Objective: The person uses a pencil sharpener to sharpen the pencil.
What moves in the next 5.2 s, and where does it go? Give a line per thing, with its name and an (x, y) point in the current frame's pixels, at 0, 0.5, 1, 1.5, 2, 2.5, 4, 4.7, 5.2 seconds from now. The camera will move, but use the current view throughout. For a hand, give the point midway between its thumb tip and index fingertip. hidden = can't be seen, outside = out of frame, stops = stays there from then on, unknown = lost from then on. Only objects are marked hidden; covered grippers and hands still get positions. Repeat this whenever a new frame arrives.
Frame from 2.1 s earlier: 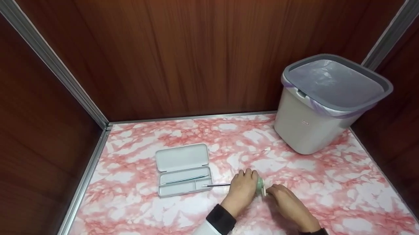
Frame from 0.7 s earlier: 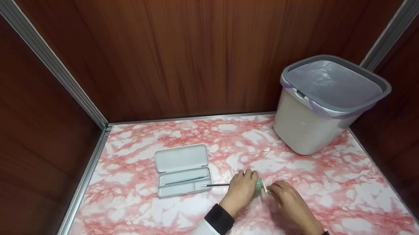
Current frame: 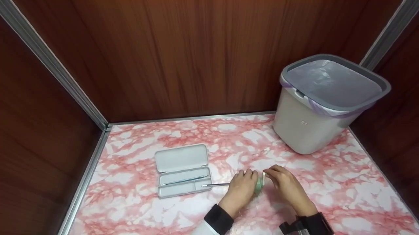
right hand: (268, 171) (264, 173) (267, 189) (272, 193) (270, 177) (268, 169) (271, 192) (269, 171) (266, 170)

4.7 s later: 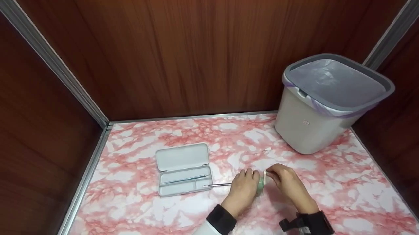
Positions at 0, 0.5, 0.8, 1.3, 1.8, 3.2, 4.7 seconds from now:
right hand: (270, 171) (268, 170) (267, 174) (269, 191) (273, 190) (268, 179) (269, 169)

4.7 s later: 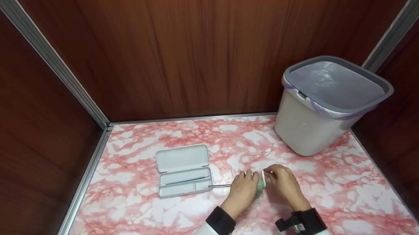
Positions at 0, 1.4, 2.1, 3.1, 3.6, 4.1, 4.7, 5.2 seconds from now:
left hand: (260, 181) (257, 180) (237, 186) (240, 184) (238, 184) (236, 185) (235, 186) (232, 187)
right hand: (268, 170) (268, 178) (242, 182) stops

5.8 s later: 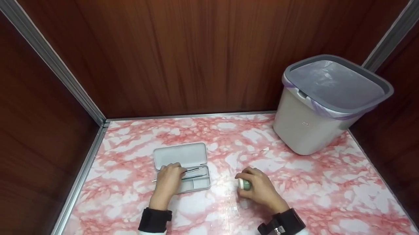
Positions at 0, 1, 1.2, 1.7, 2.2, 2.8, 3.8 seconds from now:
left hand: (189, 172) (190, 172) (189, 173) (198, 169) (225, 182) (242, 184) (251, 180)
right hand: (240, 182) (240, 182) (240, 182) (240, 181) (239, 180) (241, 175) (252, 186)

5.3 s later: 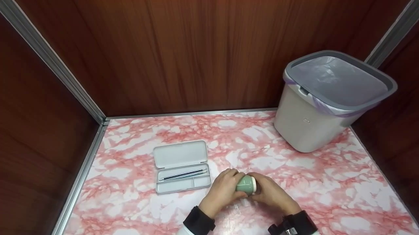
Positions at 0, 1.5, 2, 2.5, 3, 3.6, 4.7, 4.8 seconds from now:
clear plastic shavings drawer: hidden hidden hidden hidden hidden (259, 188) (278, 151) (281, 142)
right hand: (251, 185) (251, 185) (252, 185) (253, 187) (253, 187) (259, 188) (288, 151) (293, 143)

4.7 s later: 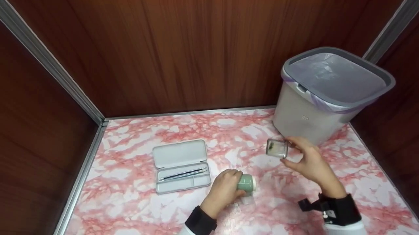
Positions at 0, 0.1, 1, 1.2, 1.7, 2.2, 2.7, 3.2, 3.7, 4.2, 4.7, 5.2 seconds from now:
clear plastic shavings drawer: (277, 148) (280, 140) (339, 77) (337, 83) (337, 75) (333, 79) (333, 77) (334, 79) (340, 79) (299, 124) (272, 168) (263, 182)
right hand: (287, 148) (292, 140) (349, 77) (347, 80) (343, 76) (337, 80) (334, 79) (336, 81) (345, 80) (310, 124) (280, 166) (269, 180)

